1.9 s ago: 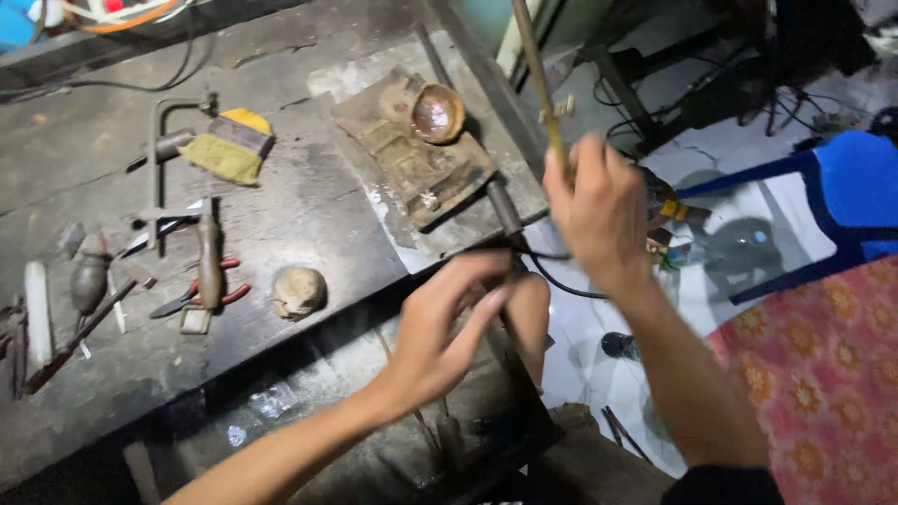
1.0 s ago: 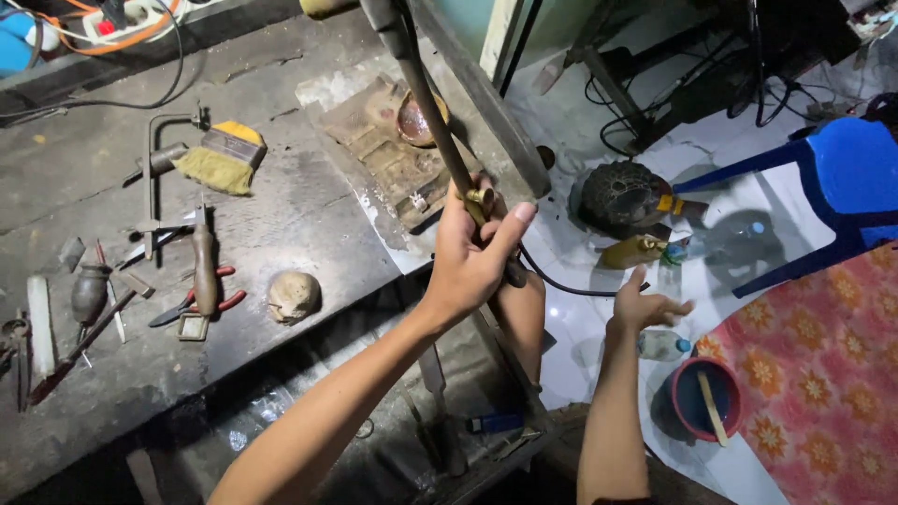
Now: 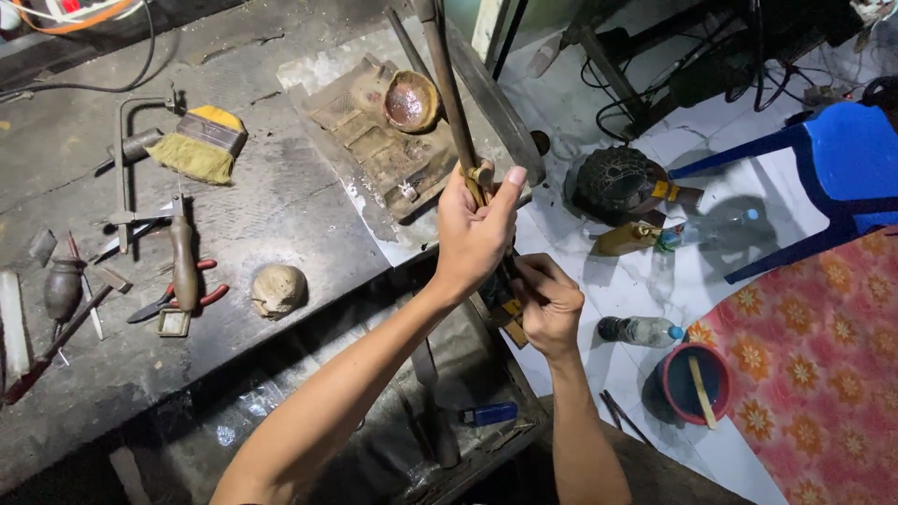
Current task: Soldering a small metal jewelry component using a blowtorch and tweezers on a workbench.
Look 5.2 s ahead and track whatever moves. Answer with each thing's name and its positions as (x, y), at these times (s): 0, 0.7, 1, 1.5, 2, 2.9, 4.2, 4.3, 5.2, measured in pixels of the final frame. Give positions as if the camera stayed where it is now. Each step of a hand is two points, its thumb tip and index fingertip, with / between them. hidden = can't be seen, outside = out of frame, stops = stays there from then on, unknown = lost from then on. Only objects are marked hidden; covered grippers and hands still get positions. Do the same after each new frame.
brass blowtorch: (456, 112) (485, 125) (523, 152) (596, 180) (562, 199) (537, 214) (531, 250) (524, 249) (524, 267)
blue lighter: (490, 414) (490, 414) (511, 407) (551, 395) (596, 380) (524, 189) (478, 307) (398, 320) (398, 320)
black rubber hose: (516, 269) (505, 291) hidden hidden hidden (480, 267) stops
left hand: (511, 172)/(493, 187) (528, 200)/(508, 210) (521, 244)/(528, 245) (527, 284)/(535, 274) (527, 303)/(522, 260) (531, 329)/(532, 286) (540, 346)/(524, 317) (538, 346)/(521, 314) (399, 224)/(390, 220)
right hand: (512, 274)/(506, 267) (510, 270)/(508, 261) (525, 293)/(544, 284) (483, 430)/(457, 397) (602, 351)/(600, 323) (512, 189)/(518, 189) (481, 322)/(472, 298) (485, 309)/(471, 270) (547, 332)/(556, 318)

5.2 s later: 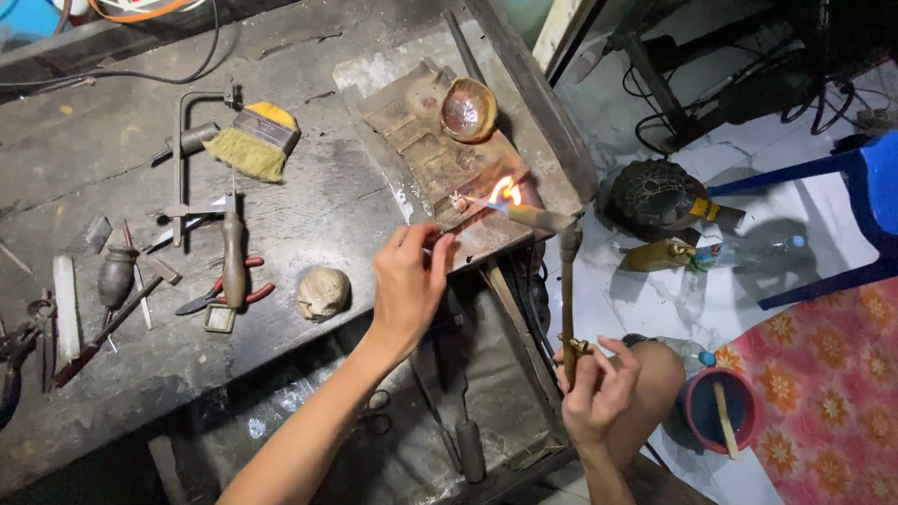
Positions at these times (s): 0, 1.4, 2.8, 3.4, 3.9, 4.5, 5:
brass blowtorch: (568, 288) (519, 255) (522, 251) (525, 250) (522, 257) (535, 265) (537, 265)
left hand: (447, 236)/(438, 231) (436, 207)/(434, 206) outside outside (354, 386)/(384, 346) (317, 265)/(324, 287) (334, 298)/(336, 317)
right hand: (587, 356)/(599, 344) (545, 323)/(551, 311) (548, 322)/(553, 310) (550, 319)/(555, 310) (547, 322)/(550, 311) (557, 328)/(560, 316) (557, 331)/(561, 318)

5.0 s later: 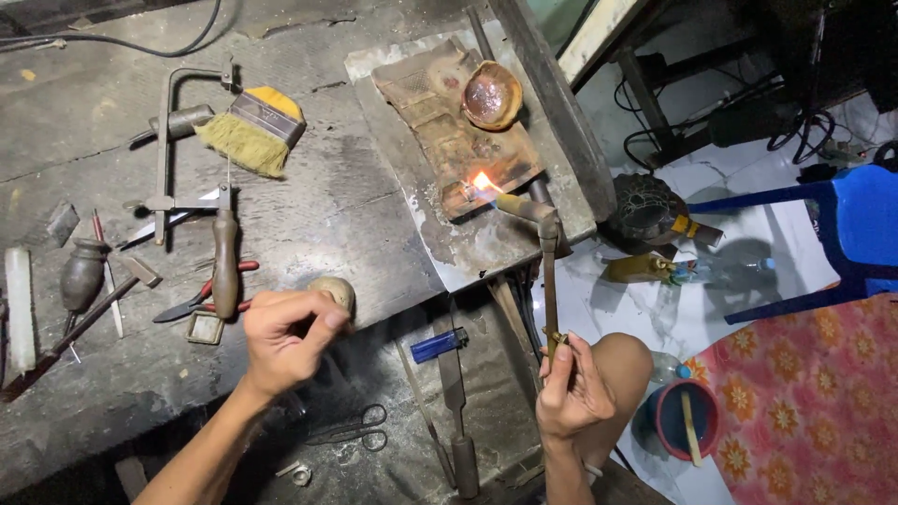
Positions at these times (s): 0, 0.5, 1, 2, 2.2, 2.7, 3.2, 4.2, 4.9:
left hand: (343, 310)/(342, 329) (355, 312)/(344, 326) (366, 319)/(353, 331) (375, 327)/(353, 332) (374, 329)/(355, 334) (374, 334)/(359, 338) (377, 335)/(363, 335) stops

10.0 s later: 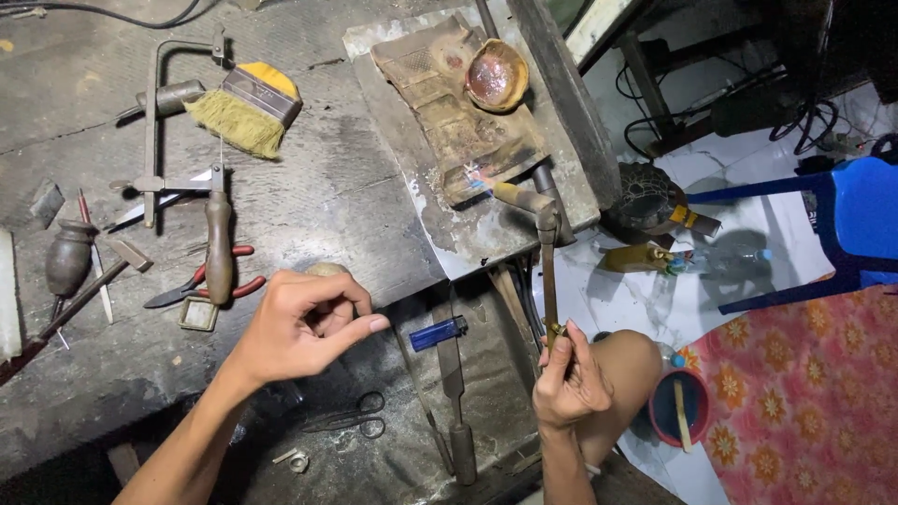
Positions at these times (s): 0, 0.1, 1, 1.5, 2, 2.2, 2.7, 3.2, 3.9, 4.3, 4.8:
brass blowtorch: (549, 267) (549, 268) (563, 247) (566, 241) (561, 243) (561, 244) (554, 249) (558, 251) (561, 256) stops
left hand: (385, 324)/(368, 321) (385, 325)/(369, 323) (561, 398)/(558, 359) (585, 364)/(570, 305) (583, 364)/(581, 305) (580, 364)/(578, 311) (566, 363)/(568, 309) (572, 371)/(568, 318) (577, 374)/(574, 322) stops
right hand: (567, 338)/(571, 324) (566, 339)/(572, 325) (572, 330)/(592, 304) (582, 327)/(593, 304) (583, 328)/(589, 302) (609, 274)/(609, 256) (558, 251)/(563, 245) (540, 257)/(539, 241) (523, 237)/(525, 216) (537, 240)/(530, 222) (543, 223)/(527, 212)

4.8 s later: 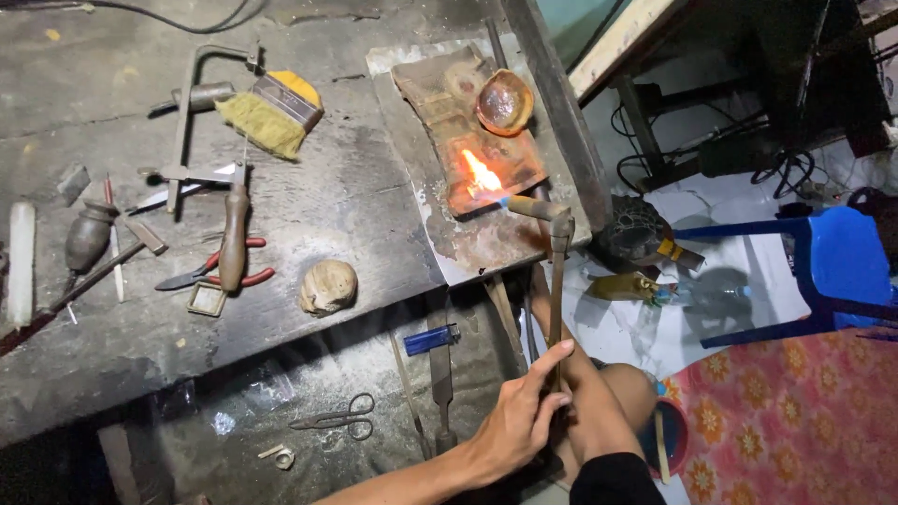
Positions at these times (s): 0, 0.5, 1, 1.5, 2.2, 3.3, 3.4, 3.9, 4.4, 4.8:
brass blowtorch: (557, 281) (557, 291) (547, 284) (576, 287) (576, 286) (523, 315) (520, 315) (523, 311) (532, 311) (543, 307)
left hand: (564, 395)/(566, 341) (562, 406)/(568, 353) (550, 402)/(559, 347) (531, 446)/(527, 365) (378, 411)/(424, 400) (361, 406)/(379, 408) (362, 406)/(381, 406) (360, 406)/(380, 404) stops
right hand: (537, 249)/(523, 237) (578, 298)/(590, 285) (546, 379)/(557, 341) (567, 363)/(578, 342) (590, 351)/(591, 346) (532, 381)/(540, 373) (531, 379)/(539, 374) (532, 380)/(539, 371) (538, 379)/(545, 373) (547, 378)/(552, 371)

